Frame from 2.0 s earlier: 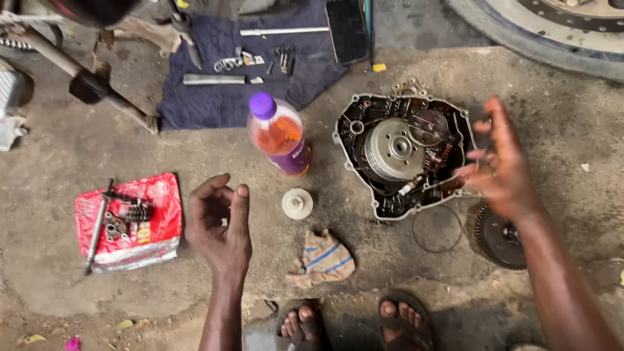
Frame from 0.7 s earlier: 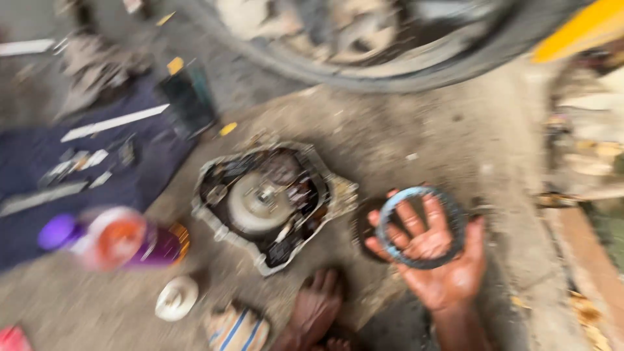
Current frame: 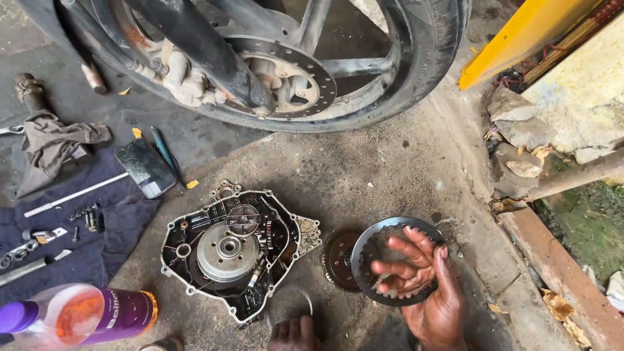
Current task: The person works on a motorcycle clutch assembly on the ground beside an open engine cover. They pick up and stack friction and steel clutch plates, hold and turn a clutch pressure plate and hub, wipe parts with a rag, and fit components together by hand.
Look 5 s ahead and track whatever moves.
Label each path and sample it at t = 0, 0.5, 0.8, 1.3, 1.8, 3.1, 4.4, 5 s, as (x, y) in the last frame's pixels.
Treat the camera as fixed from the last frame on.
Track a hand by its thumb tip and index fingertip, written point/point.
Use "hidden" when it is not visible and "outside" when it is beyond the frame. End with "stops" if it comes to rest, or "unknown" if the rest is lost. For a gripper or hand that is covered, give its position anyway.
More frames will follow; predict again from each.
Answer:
toothed steel clutch plate: (398, 261) (363, 299) (371, 291) (346, 300) (341, 273) (334, 253) (330, 290) (346, 266)
left hand: (305, 321)/(301, 319) (326, 259)/(330, 254) (334, 280)/(339, 279) (326, 267)/(322, 273) (298, 266)/(305, 262) (317, 283)/(338, 250) (300, 293)/(303, 308) (253, 275)/(214, 217)
right hand: (449, 251)/(410, 230) (425, 252)/(390, 276) (423, 244)/(404, 282) (393, 242)/(378, 281) (408, 219)/(385, 262) (378, 226)/(353, 226) (358, 269)/(352, 263) (374, 242)/(386, 231)

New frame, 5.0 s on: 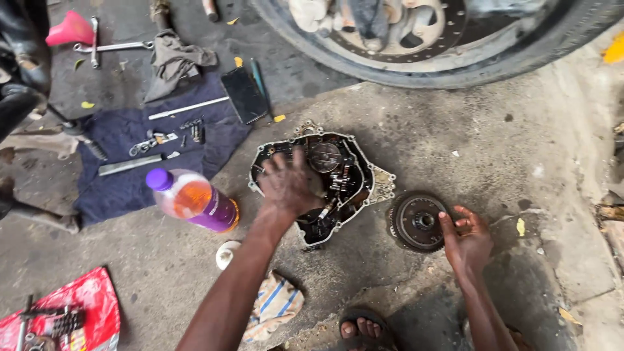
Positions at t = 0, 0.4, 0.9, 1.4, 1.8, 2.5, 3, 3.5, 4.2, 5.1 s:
silver clutch hub with holes: (304, 185) (335, 188) (312, 166) (253, 164) (280, 230) (349, 240) (370, 225) (405, 194) (445, 216) (473, 194)
clutch pressure plate with posts: hidden (355, 188) (332, 159) (269, 151) (295, 219) (377, 233) (399, 213) (289, 203) (323, 224) (327, 230)
spark plug: hidden hidden (338, 193) (327, 166) (221, 160) stops
left hand: (323, 209)/(298, 149) (346, 223)/(313, 140) (329, 194)/(300, 135) (286, 169)/(216, 146) (276, 243)/(266, 201) (366, 286)/(328, 190) (365, 264)/(337, 184) (238, 192)/(284, 147) (263, 212)/(323, 183) (280, 202)/(314, 208)
right hand: (442, 217)/(458, 209) (372, 201)/(349, 165) (337, 158)/(315, 154) (328, 152)/(318, 155) (272, 100)/(270, 92) (375, 288)/(357, 190) (386, 236)/(380, 183) (456, 198)/(406, 138) (545, 214)/(461, 158) (580, 192)/(488, 143)

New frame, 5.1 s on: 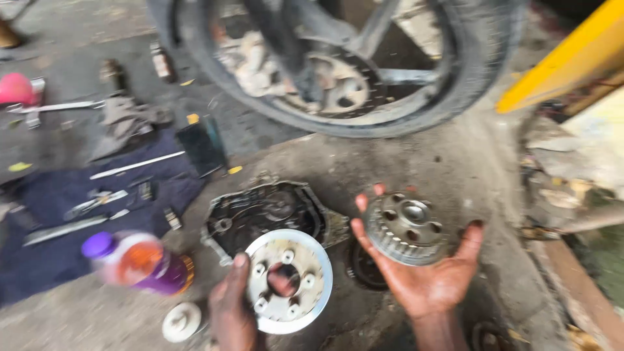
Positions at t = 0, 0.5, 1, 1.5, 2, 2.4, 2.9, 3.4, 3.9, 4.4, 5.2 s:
silver clutch hub with holes: (407, 229) (408, 236) (399, 234) (401, 237) (403, 236) (398, 239) (398, 238) (400, 240) (398, 242) (391, 245) (398, 241)
clutch pressure plate with posts: (286, 281) (321, 315) hidden hidden hidden hidden hidden hidden hidden hidden hidden
left hand: (236, 259)/(271, 260) (300, 295)/(300, 263) (368, 322)/(373, 258) (363, 322)/(388, 281) (372, 329)/(382, 275) (373, 330)/(383, 282) (372, 329)/(391, 284) (367, 334)/(391, 285) (375, 330)/(388, 288) (368, 335)/(386, 291) (370, 335)/(385, 293)
right hand: (482, 218)/(410, 184) (477, 220)/(416, 186) (468, 226)/(408, 186) (478, 230)/(415, 185) (483, 229)/(419, 190) (473, 229)/(409, 186) (471, 229)/(409, 190) (477, 232)/(408, 190) (476, 235)/(406, 196) (468, 239)/(399, 193) (476, 236)/(408, 192)

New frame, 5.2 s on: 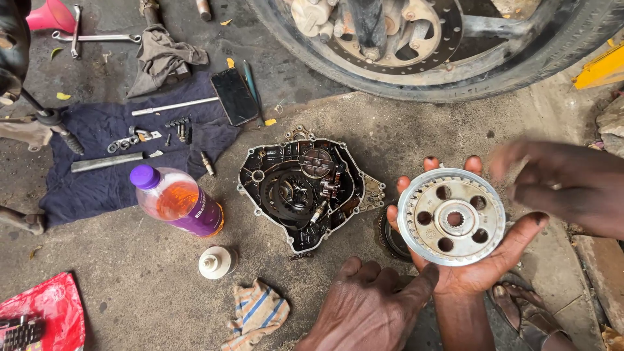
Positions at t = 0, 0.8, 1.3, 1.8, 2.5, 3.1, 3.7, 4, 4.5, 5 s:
silver clutch hub with holes: (451, 216) (450, 217) (449, 216) (449, 215) (448, 214) (446, 216) (443, 214) (438, 216) (402, 228) (387, 254)
clutch pressure plate with posts: hidden hidden hidden hidden hidden hidden hidden hidden (331, 243) (396, 247)
left hand: (406, 305)/(427, 267) (408, 312)/(422, 264) (401, 302)/(421, 258) (400, 303)/(418, 259) (401, 301)/(418, 261) (402, 300)/(418, 262) (406, 298)/(416, 255) (398, 296)/(401, 260) (301, 226)/(312, 232) (335, 262)/(320, 238)
right hand: (551, 223)/(476, 164) (546, 224)/(475, 166) (554, 221)/(478, 164) (547, 225)/(477, 163) (552, 222)/(472, 174) (542, 227)/(471, 166) (542, 218)/(466, 172) (533, 218)/(459, 167) (449, 208)/(405, 196) (417, 246)/(403, 240)

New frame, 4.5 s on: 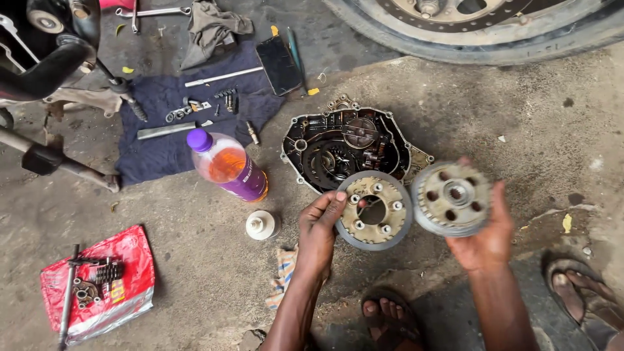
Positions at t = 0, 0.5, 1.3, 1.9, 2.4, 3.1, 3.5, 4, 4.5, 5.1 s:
toothed steel clutch plate: hidden hidden (447, 207) (450, 207) (464, 123) (400, 211) (404, 245) (391, 223) hidden hidden
silver clutch hub with holes: (452, 199) (433, 228) (459, 155) stops
clutch pressure plate with posts: (373, 211) (444, 221) (478, 152) stops
stack of steel clutch plates: (329, 163) (329, 163) (329, 163) (329, 163) (329, 163) (320, 161) (321, 145) (376, 231) (347, 224) (386, 239)
thin metal ring: hidden hidden hidden hidden hidden (449, 208) (430, 231) (439, 214) (441, 233) (417, 239)
blue-striped beige rag: (287, 275) (287, 275) (310, 265) (292, 272) stops
left hand: (342, 195)/(352, 201) (375, 233)/(360, 208) (310, 279)/(293, 254) (275, 260)/(224, 252) (265, 266)/(246, 276) (333, 197)/(329, 182) (316, 133)/(322, 127) (417, 259)/(387, 221) (355, 240)/(357, 219) (397, 279)/(401, 266)
right hand: (509, 181)/(457, 167) (466, 222)/(450, 215) (427, 235)/(442, 186) (450, 240)/(445, 187) (473, 117)/(464, 84) (484, 203)/(437, 159) (428, 225)/(413, 211) (464, 215)/(422, 178) (446, 222)/(430, 209) (413, 236)/(408, 224)

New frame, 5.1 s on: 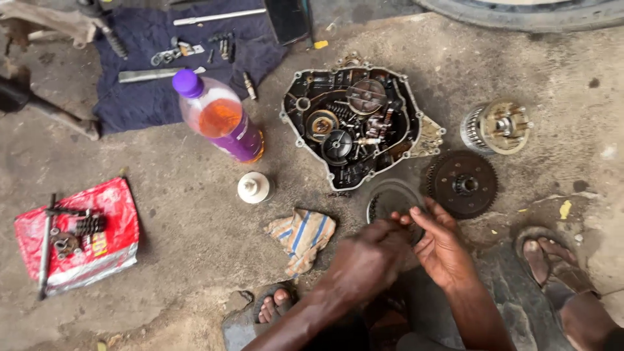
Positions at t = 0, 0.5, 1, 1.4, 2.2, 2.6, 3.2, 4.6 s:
stack of steel clutch plates: (394, 212) (397, 225) (386, 226) (385, 218) (380, 218) (367, 226) (375, 224) (371, 234)
thin metal ring: (424, 214) (403, 218) (411, 211) (417, 201) (429, 213) hidden hidden hidden
left hand: (399, 253)/(405, 239) (373, 222)/(369, 202) (360, 210)/(363, 204) (346, 201)/(361, 210) (333, 198)/(339, 202) (337, 204)/(354, 213) (347, 215)/(345, 211) (345, 222)/(347, 216)
right hand: (419, 210)/(415, 197) (430, 215)/(406, 213) (423, 222)/(407, 213) (435, 211)/(416, 205) (422, 224)/(419, 212) (397, 234)/(388, 229) (409, 225)/(401, 219) (435, 211)/(407, 213)

